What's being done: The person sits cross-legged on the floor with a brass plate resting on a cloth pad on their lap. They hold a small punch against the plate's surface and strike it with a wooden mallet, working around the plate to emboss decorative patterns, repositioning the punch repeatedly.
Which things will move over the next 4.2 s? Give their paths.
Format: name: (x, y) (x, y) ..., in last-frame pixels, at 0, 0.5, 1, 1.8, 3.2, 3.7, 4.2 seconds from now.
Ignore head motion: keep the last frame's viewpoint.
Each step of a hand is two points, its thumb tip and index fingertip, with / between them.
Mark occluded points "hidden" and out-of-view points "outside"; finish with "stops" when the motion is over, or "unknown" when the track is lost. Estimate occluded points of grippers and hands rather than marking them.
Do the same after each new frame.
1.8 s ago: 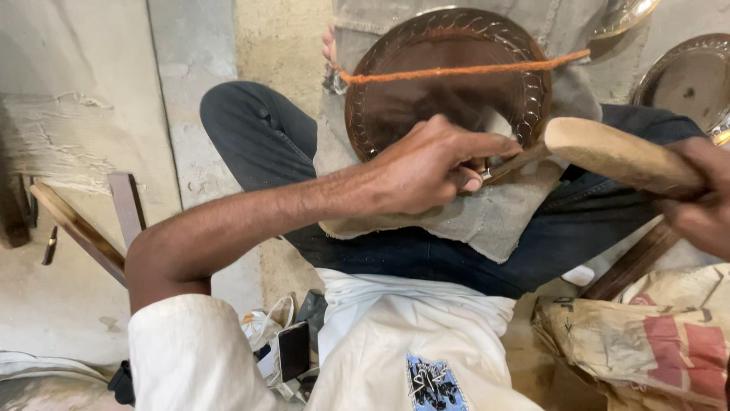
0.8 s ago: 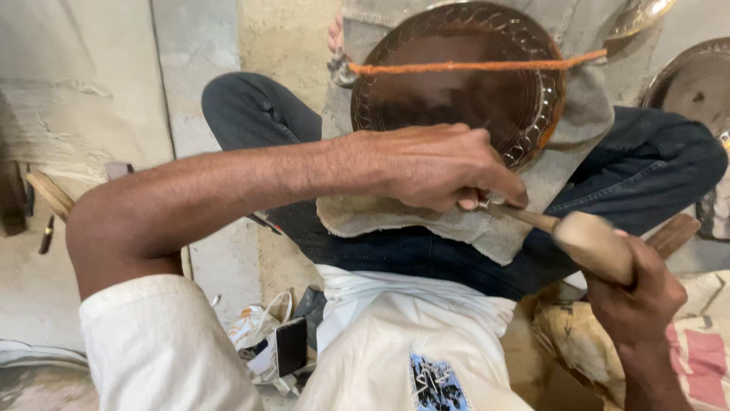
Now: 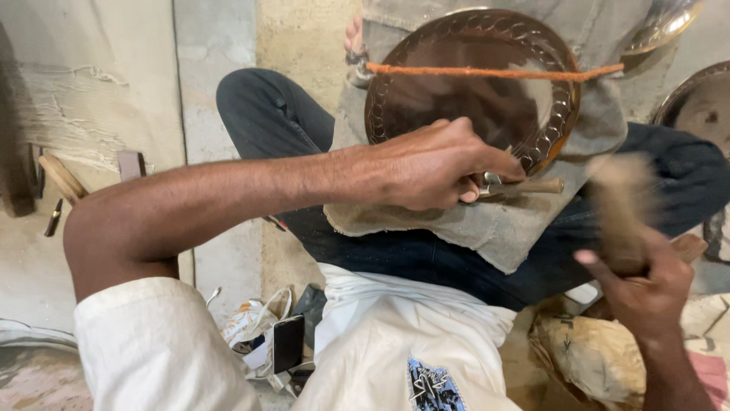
small metal punch: (524, 187) (518, 193) (506, 216) (500, 217) (490, 190) (576, 169) (580, 190)
wooden mallet: (622, 215) (657, 232) (595, 276) (623, 309) (657, 287) (678, 201) hidden
left hand: (476, 187)/(524, 168) (470, 189)/(519, 174) (468, 203)/(513, 202) (461, 202)/(501, 206) (447, 179)/(478, 182) (518, 198)/(570, 162) (528, 203)/(580, 179)
right hand: (581, 255)/(620, 225) (579, 261)/(617, 235) (536, 286)/(563, 283) (515, 301)/(552, 285) (533, 297)/(568, 273) (630, 253)/(672, 243) outside

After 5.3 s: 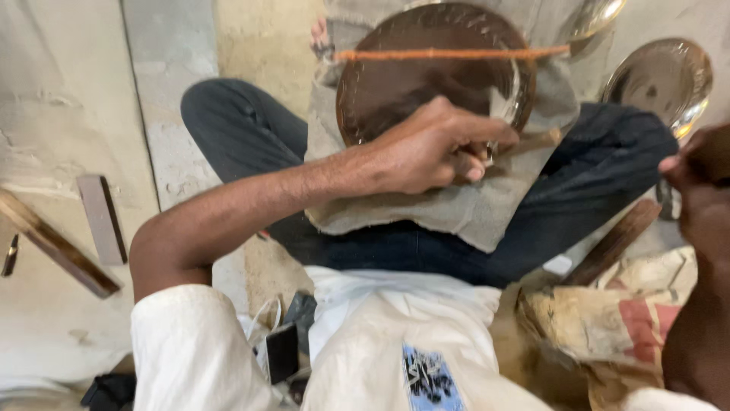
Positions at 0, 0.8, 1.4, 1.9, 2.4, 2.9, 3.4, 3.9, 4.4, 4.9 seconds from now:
small metal punch: (525, 144) (514, 144) (505, 140) (535, 135) (548, 144) (545, 141) (528, 136) (514, 123) (497, 127) (333, 67)
wooden mallet: (713, 154) (616, 136) (693, 112) (693, 65) (672, 82) (653, 97) (636, 111) (646, 70) (690, 66) (664, 83)
left hand: (482, 170)/(514, 138) (475, 171)/(506, 133) (468, 172)/(497, 134) (502, 168)/(534, 125) (508, 164)/(547, 132) (503, 166)/(538, 126) (495, 161)/(524, 121) (485, 156)/(509, 113) (474, 158)/(488, 117) (342, 96)/(338, 69)
right hand: (668, 165)/(689, 157) (654, 161)/(666, 149) (651, 156)/(668, 129) (666, 159)/(684, 136) (665, 161)/(686, 142) (664, 160)/(687, 146) (657, 135)/(680, 124) (643, 112)/(668, 105) (640, 121)/(667, 118) (613, 145)/(659, 118)

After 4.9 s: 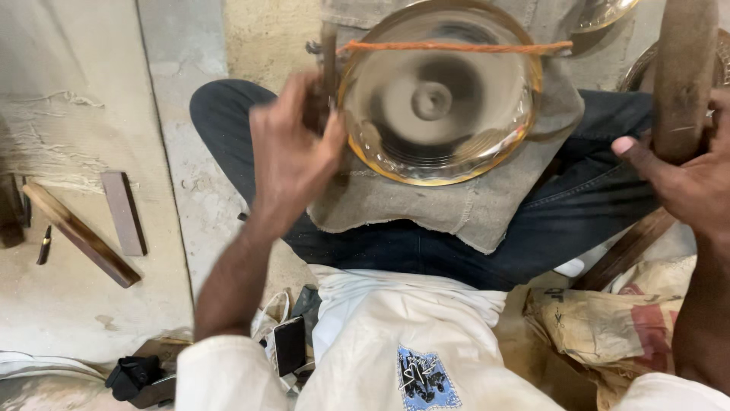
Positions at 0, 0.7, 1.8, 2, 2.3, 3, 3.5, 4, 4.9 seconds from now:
small metal punch: (330, 69) (527, 191) (515, 206) (512, 209) (515, 199) (504, 179) (496, 169) (483, 169) hidden
wooden mallet: (684, 78) (651, 180) (617, 240) (611, 241) (672, 248) (584, 212) (626, 187) (564, 195) (572, 166)
left hand: (339, 97)/(335, 71) (476, 194)/(529, 180) (470, 201)/(514, 197) (467, 202)/(509, 200) (467, 195)/(511, 186) (459, 184)/(503, 164) (452, 183)/(491, 154) (443, 179)/(482, 157) outside
right hand: (627, 144)/(678, 115) (596, 226)/(645, 211) (598, 250)/(630, 232) (593, 257)/(628, 236) (581, 251)/(618, 232) (575, 244)/(604, 224) (563, 235)/(595, 208) (558, 224)/(591, 211) (533, 201)/(551, 192)

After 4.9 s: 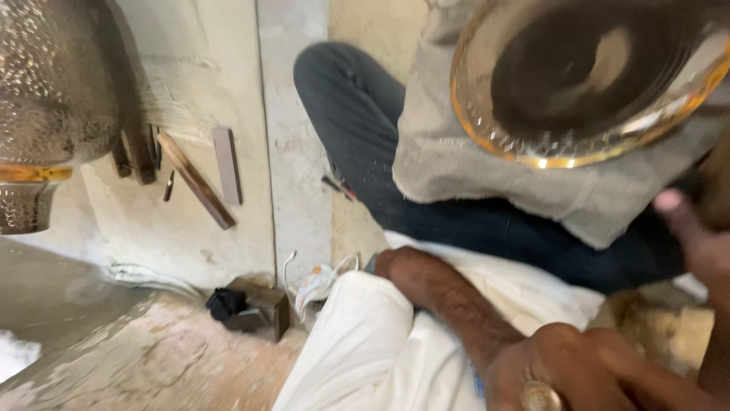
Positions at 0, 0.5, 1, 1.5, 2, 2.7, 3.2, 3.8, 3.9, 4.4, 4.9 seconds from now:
small metal punch: hidden hidden hidden (628, 104) (674, 163) (683, 176) (683, 194) (676, 182) (681, 168) (686, 181) (669, 182)
left hand: outside outside (482, 276)/(490, 256) (597, 156)/(639, 84) (604, 191)/(636, 154) (622, 199)/(682, 166) (623, 198)/(690, 175) (615, 190)/(666, 166) (624, 188)/(679, 160) (614, 190)/(682, 164) (602, 189)/(667, 167)
right hand: (656, 197)/(686, 189) (665, 151)/(725, 125) (697, 159)/outside (728, 217)/outside outside outside outside outside outside outside outside

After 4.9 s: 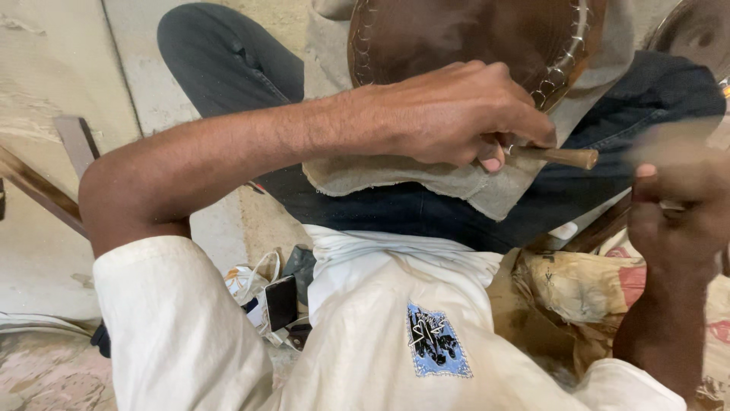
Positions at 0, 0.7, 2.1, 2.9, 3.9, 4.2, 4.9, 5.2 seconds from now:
small metal punch: (552, 155) (546, 135) (535, 57) (561, 135) (573, 138) (563, 136) (555, 114) (549, 109)
wooden mallet: (684, 160) (645, 149) (684, 136) hidden hidden (684, 137) (700, 101) (721, 107)
left hand: (501, 165)/(550, 142) (498, 155)/(539, 119) (505, 110)/(535, 46) (516, 140)/(573, 120) (515, 140)/(563, 120) (513, 132)/(559, 117) (495, 129)/(544, 97) (492, 128)/(537, 88)
right hand: (646, 178)/(677, 165) (637, 167)/(677, 148) (612, 159)/(657, 146) unknown

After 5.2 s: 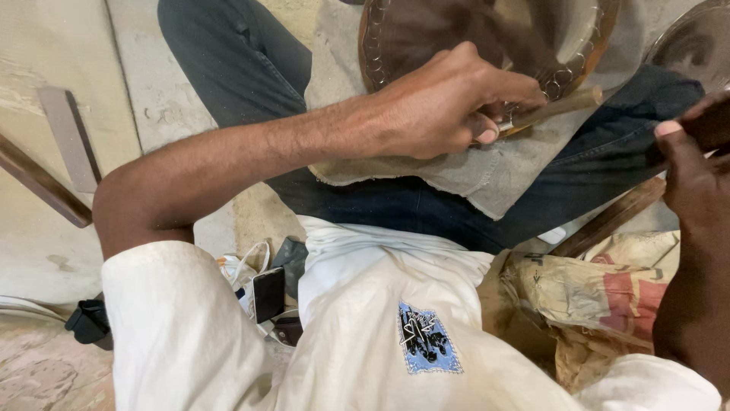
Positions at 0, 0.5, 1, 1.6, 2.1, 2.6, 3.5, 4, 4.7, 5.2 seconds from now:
small metal punch: (552, 111) (570, 51) (598, 120) (601, 123) (597, 118) (587, 116) (570, 97) (559, 82) (539, 59) (571, 157)
wooden mallet: (707, 123) (715, 119) (722, 101) hidden hidden (704, 119) (694, 86) (687, 79) (672, 65) (674, 152)
left hand: (495, 127)/(542, 89) (518, 104)/(563, 49) (540, 140)/(603, 103) (539, 146)/(598, 108) (536, 137)/(596, 103) (536, 137)/(592, 100) (519, 122)/(560, 86) (509, 121)/(550, 77) (491, 89)/(529, 66) (516, 156)/(572, 147)
right hand: (664, 142)/(679, 144) (658, 136)/(688, 126) (693, 150)/(711, 112) (692, 161)/(709, 133) (686, 156)/(702, 133) (673, 155)/(688, 138) (670, 138)/(684, 127) (659, 122)/(673, 114) (560, 127)/(588, 124) (615, 204)/(665, 194)

